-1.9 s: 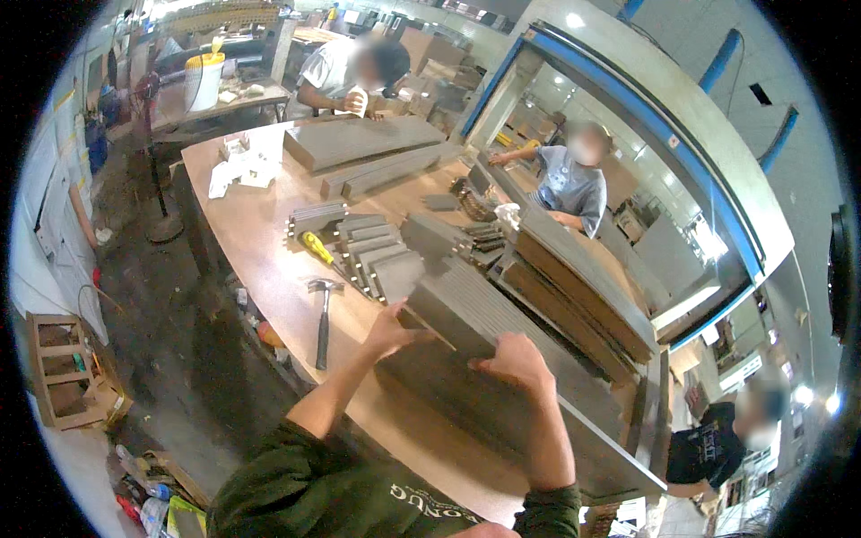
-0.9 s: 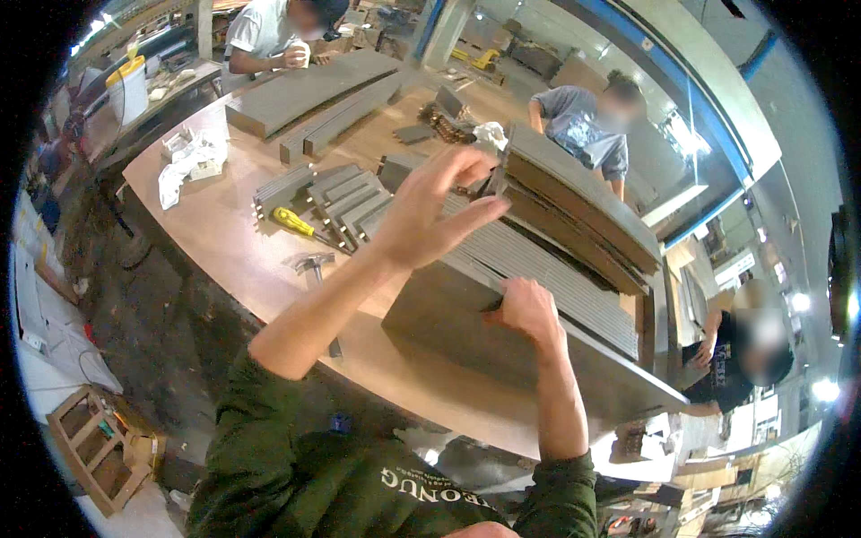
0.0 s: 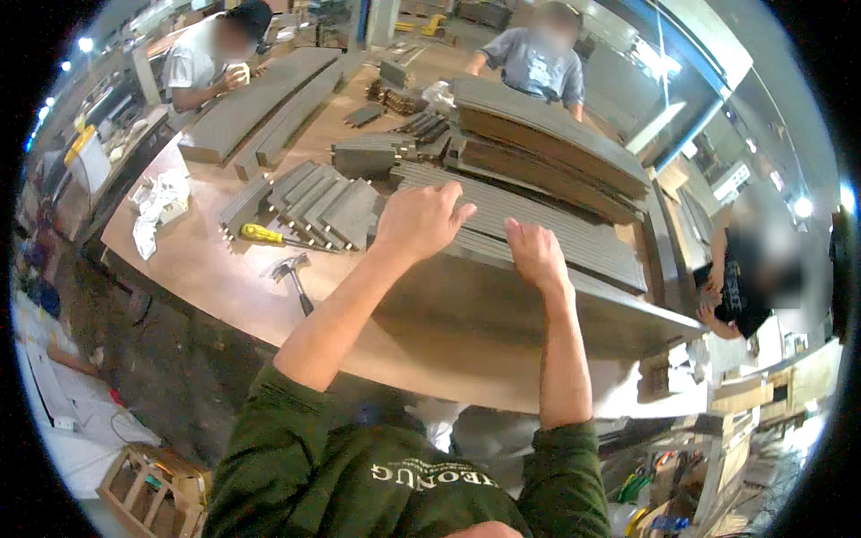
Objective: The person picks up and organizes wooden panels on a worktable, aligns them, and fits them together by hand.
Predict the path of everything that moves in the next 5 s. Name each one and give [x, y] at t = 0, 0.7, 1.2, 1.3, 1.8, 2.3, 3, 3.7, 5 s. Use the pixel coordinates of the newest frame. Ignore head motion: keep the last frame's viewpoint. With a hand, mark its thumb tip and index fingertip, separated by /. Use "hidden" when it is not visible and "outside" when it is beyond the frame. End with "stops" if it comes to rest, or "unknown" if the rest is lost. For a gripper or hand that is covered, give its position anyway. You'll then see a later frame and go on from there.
gray framed cabinet door: [518, 309] [512, 329] [499, 387] [494, 373] [514, 346] [551, 358] [680, 320] [694, 329] [693, 328]
claw hammer with black handle: [299, 285] [263, 278] [254, 293] stops
left hand: [468, 211]/[450, 198] [276, 303]/[268, 285] [364, 343]/[368, 334] [338, 340]/[338, 315] [289, 269]/[288, 251] [304, 258]/[277, 219] [627, 322]/[621, 285] [664, 337]/[664, 299] [698, 332]/[703, 298]
right hand: [507, 222]/[511, 243] [605, 297]/[624, 289] [589, 437]/[586, 432] [580, 435]/[578, 425] [570, 382]/[567, 374] [668, 392]/[659, 387] [705, 330]/[716, 313] [699, 344]/[721, 326] [697, 338]/[705, 326]

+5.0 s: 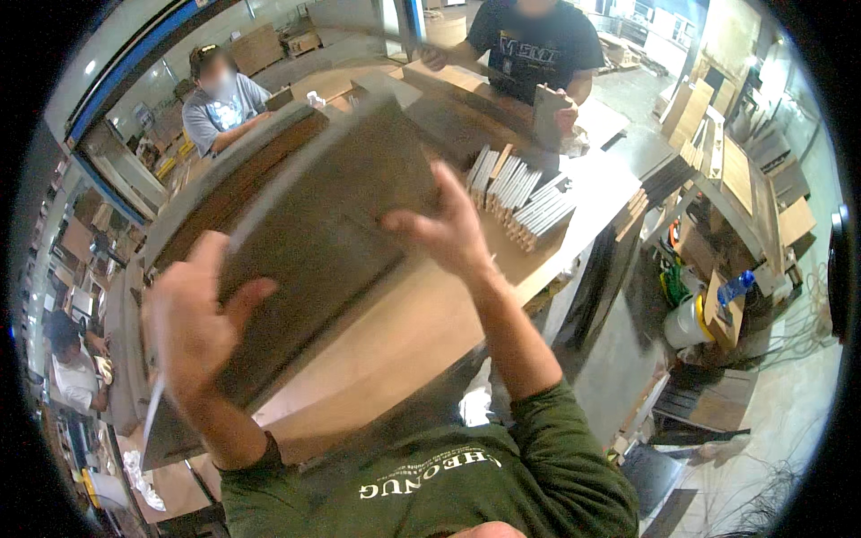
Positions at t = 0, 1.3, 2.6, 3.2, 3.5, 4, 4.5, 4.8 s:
gray framed cabinet door: [309, 256] [260, 377] [252, 340] [257, 351] [313, 353] [369, 420] [399, 422] [409, 409]
left hand: [275, 283]/[228, 254] [186, 452]/[160, 452] [122, 443]/[120, 413] [183, 430]/[175, 414] [148, 455]/[151, 441] [232, 467]/[249, 456] [269, 480]/[277, 476] [282, 491]/[289, 486]
right hand: [383, 219]/[406, 177] [214, 408]/[215, 373] [220, 377]/[213, 347] [228, 370]/[226, 335] [254, 395]/[256, 359] [442, 401]/[450, 367] [463, 428]/[456, 413] [456, 441]/[444, 431]

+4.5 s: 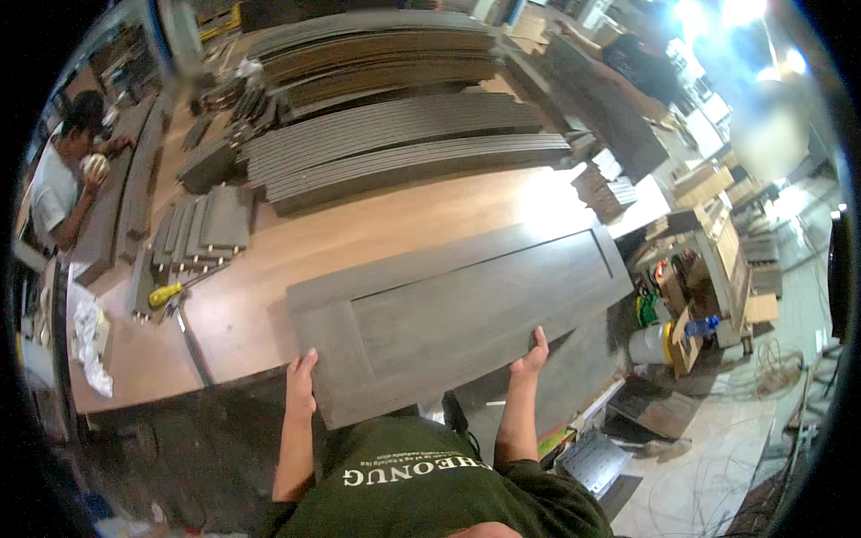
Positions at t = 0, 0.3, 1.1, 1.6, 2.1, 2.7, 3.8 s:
gray framed cabinet door: [457, 320] [466, 312] [532, 345] [596, 315] [622, 275] stops
left hand: [312, 350]/[314, 349] [317, 370]/[317, 368] [572, 328]/[562, 325] [636, 286]/[630, 286] [644, 261]/[639, 259] [624, 271]/[621, 267] [563, 216]/[553, 203]
right hand: [539, 328]/[529, 317] [528, 341]/[511, 333] [559, 391]/[544, 384] [614, 345]/[600, 341] [614, 393]/[608, 397] [639, 320]/[636, 322] [582, 196]/[577, 182]

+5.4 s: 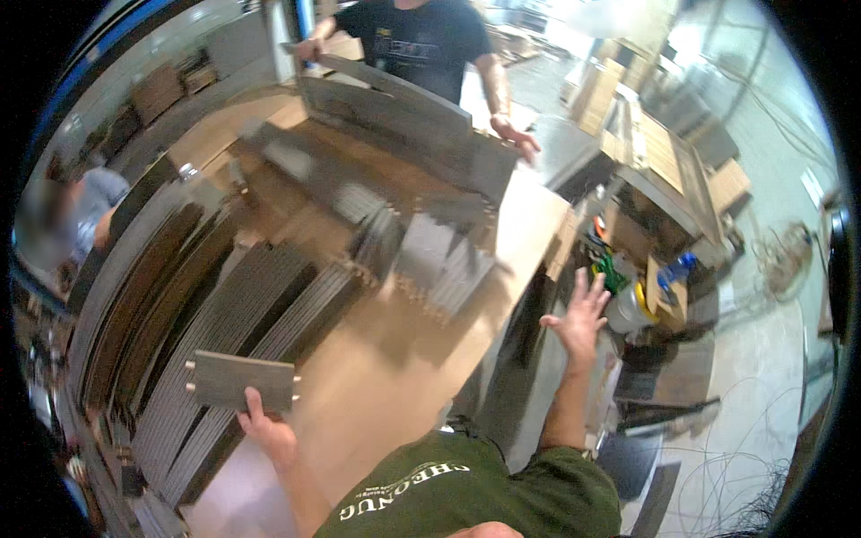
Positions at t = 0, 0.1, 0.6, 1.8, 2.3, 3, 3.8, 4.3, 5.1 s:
short gray rail with dowels: [242, 382] [251, 378] [253, 379] [312, 327] [338, 320] [365, 299] [387, 325] [372, 306] [341, 313]
long gray grooved stile: [276, 377] [276, 377] [276, 377] [265, 428] [262, 427] [274, 443] [288, 438] stops
thin gray wooden panel: [114, 276] [114, 276] [114, 276] [114, 276] [114, 276] [114, 276] [121, 296] [138, 291] [252, 432]
left hand: [246, 390]/[245, 381] [255, 386]/[249, 377] [246, 384]/[261, 371] [319, 345]/[310, 330] [296, 392]/[274, 369] [238, 451]/[225, 437] [126, 335]/[102, 312] [91, 334]/[91, 331] [193, 504]/[179, 486]
right hand: [546, 323]/[586, 271] [595, 312]/[628, 283] [347, 328]/[363, 297] [344, 344]/[341, 326] [352, 345]/[353, 288] [349, 329]/[380, 293] [367, 337]/[398, 309] [349, 340]/[379, 303] [333, 323]/[322, 287]

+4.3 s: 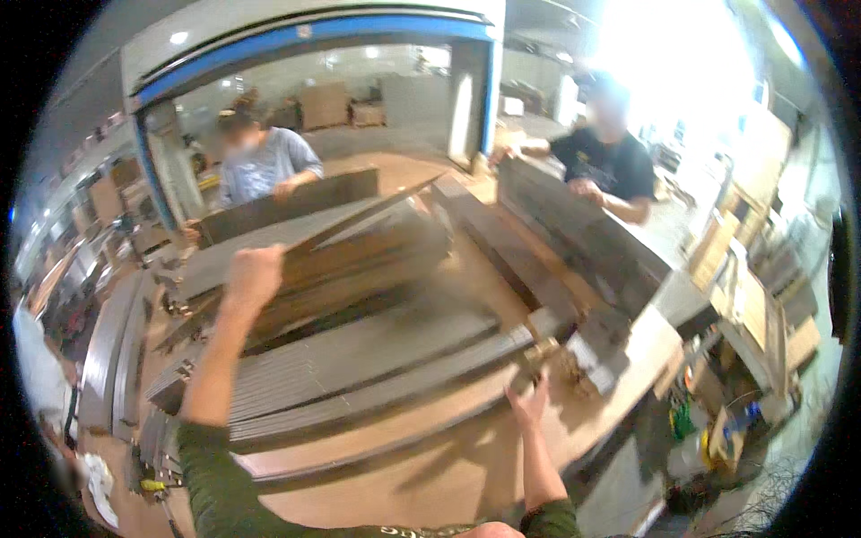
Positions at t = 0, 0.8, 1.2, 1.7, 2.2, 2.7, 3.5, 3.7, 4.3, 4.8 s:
thin gray wooden panel: [316, 262] [374, 433] [368, 439] [363, 439] [375, 449] [343, 444] [327, 445] [319, 439] [328, 448] [331, 439]
short gray rail with dowels: [182, 451] [182, 451] [182, 451] [182, 451] [182, 451] [182, 451] [182, 451] [179, 451] [145, 500] [178, 479]
left hand: [270, 262]/[271, 260] [302, 465]/[315, 441] [303, 470]/[316, 449] [305, 457]/[315, 436] [312, 455]/[322, 435] [328, 436]/[309, 413] [214, 458]/[181, 426] [203, 458]/[173, 429] [124, 503]/[128, 494] [150, 462]/[163, 462]
right hand: [506, 386]/[538, 366] [523, 362]/[528, 332] [523, 360]/[527, 334] [518, 344]/[526, 337] [523, 352]/[524, 343] [390, 389]/[385, 357] [306, 458]/[304, 446] [297, 459]/[303, 446] [294, 461]/[301, 446] [296, 458]/[305, 440]

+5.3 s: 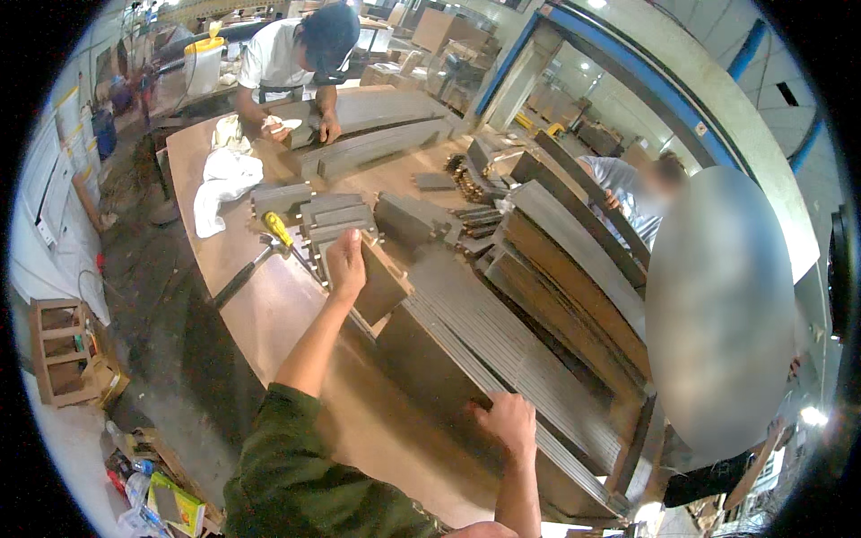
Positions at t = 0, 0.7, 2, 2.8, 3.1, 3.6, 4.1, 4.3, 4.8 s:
thin gray wooden panel: [463, 410] [462, 408] [491, 433] [483, 430] [481, 427] [476, 428] [469, 432] [472, 432] [486, 443]
short gray rail with dowels: [377, 282] [376, 291] [370, 305] [372, 310] [375, 316] [373, 315] [361, 309] [375, 320] [360, 315]
left hand: [352, 231]/[356, 247] [345, 235]/[362, 251] [357, 241]/[356, 254] [365, 246]/[357, 263] [377, 257]/[365, 270] [379, 265]/[372, 273] [355, 257]/[349, 269] [374, 267]/[366, 277] [366, 267]/[358, 237]

